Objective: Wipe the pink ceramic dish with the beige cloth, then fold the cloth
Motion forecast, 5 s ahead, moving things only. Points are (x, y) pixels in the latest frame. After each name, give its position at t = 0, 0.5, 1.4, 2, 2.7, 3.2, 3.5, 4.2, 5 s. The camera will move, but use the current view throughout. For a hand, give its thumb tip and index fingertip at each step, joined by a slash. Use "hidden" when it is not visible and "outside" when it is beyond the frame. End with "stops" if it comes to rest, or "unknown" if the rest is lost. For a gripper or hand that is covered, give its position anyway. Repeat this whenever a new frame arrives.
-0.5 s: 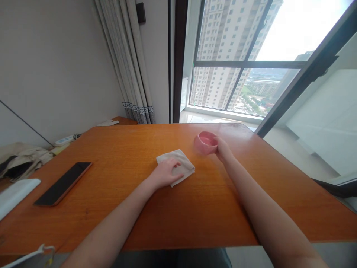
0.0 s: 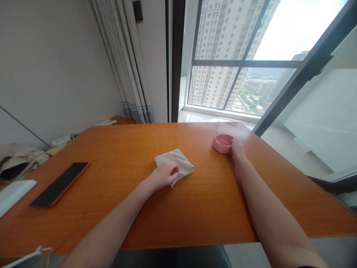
beige cloth: (176, 164) (170, 167) (173, 163) (167, 162) (171, 158) (168, 159) (170, 158) (223, 175) (243, 176)
left hand: (179, 174)/(178, 176) (149, 149)/(148, 150) (161, 154)/(161, 150) (149, 153)/(145, 154) (165, 155)/(167, 150) (179, 161)/(181, 155) (168, 159)/(169, 150) (171, 158)/(172, 159) (170, 167)/(175, 164)
right hand: (232, 141)/(229, 138) (235, 138)/(234, 134) (184, 158)/(182, 152) (180, 162)/(187, 152) (177, 166)/(177, 157) (185, 157)/(180, 149) (164, 159)/(165, 149) (216, 174)/(215, 161) (169, 163)/(162, 158)

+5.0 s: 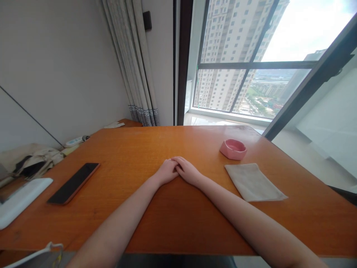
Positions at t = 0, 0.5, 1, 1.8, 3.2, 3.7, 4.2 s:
pink ceramic dish: (233, 150) (233, 150) (224, 146) (127, 149) stops
beige cloth: (254, 182) (254, 182) (254, 182) (254, 182) (105, 185) stops
left hand: (178, 170)/(182, 167) (180, 170)/(182, 169) (180, 168)/(181, 167) (134, 157)/(130, 152) (112, 188)/(117, 184) (162, 173)/(165, 174) (186, 160)/(188, 161)
right hand: (177, 166)/(170, 160) (201, 154)/(199, 143) (219, 152)/(220, 150) (200, 159)/(199, 148) (191, 162)/(191, 158) (192, 162)/(191, 157) (188, 159)/(186, 160)

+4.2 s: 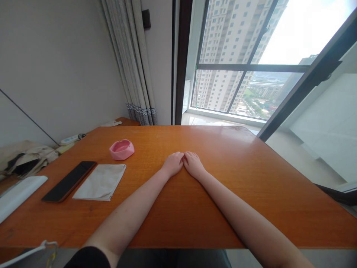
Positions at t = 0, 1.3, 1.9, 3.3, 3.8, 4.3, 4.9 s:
pink ceramic dish: (122, 150) (166, 149) (177, 158) (177, 155) (179, 159) (174, 156) (169, 150)
beige cloth: (101, 182) (101, 182) (101, 182) (166, 184) (193, 143) (181, 158) (177, 159)
left hand: (182, 159)/(184, 160) (170, 158)/(172, 154) (182, 169)/(184, 166) (159, 174)/(156, 171) (171, 154)/(171, 151) (172, 155)/(171, 149) (169, 153)/(165, 143)
right hand: (184, 158)/(182, 158) (188, 152)/(187, 145) (185, 156)/(182, 153) (181, 161)/(175, 154) (189, 154)/(184, 149) (178, 168)/(177, 167) (176, 162)/(175, 164)

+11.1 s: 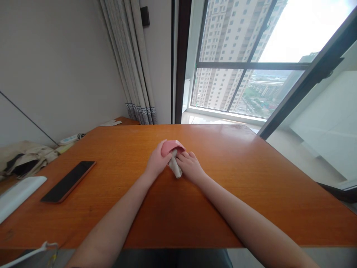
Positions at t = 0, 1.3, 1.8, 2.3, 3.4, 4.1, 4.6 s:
pink ceramic dish: (172, 147) (168, 152) (172, 150) (173, 150) (166, 146) (180, 159) (178, 158)
beige cloth: (176, 164) (177, 151) (181, 154) (182, 152) (174, 153) (188, 150) (185, 150)
left hand: (172, 152)/(167, 141) (166, 147)/(167, 147) (167, 145)/(172, 142) (166, 146)/(172, 145) (164, 146)/(167, 144) (175, 151)/(182, 150) (171, 147)/(178, 146)
right hand: (177, 162)/(176, 162) (182, 162)/(177, 146) (182, 164)/(175, 153) (179, 159)/(177, 147) (174, 164)/(171, 152) (190, 154)/(185, 144) (188, 155)/(183, 144)

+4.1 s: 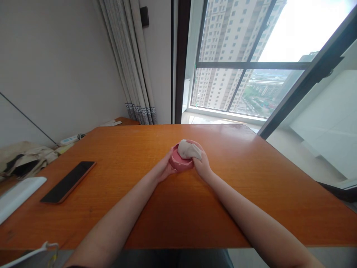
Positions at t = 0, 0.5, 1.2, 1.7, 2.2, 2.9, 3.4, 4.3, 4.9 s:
pink ceramic dish: (181, 159) (178, 158) (179, 163) (179, 161) (175, 155) (174, 151) (176, 153) (181, 159) (174, 151)
left hand: (175, 151)/(182, 150) (171, 147)/(178, 146) (176, 153)/(177, 151) (175, 152)/(176, 148) (172, 148)/(176, 147) (172, 151)/(169, 144) (172, 150)/(171, 147) stops
right hand: (190, 154)/(185, 144) (188, 155)/(184, 144) (184, 154)/(180, 147) (186, 153)/(181, 145) (183, 158)/(178, 151) (187, 150)/(178, 157) (186, 149)/(179, 156) (187, 148)/(183, 153) (186, 150)/(179, 158)

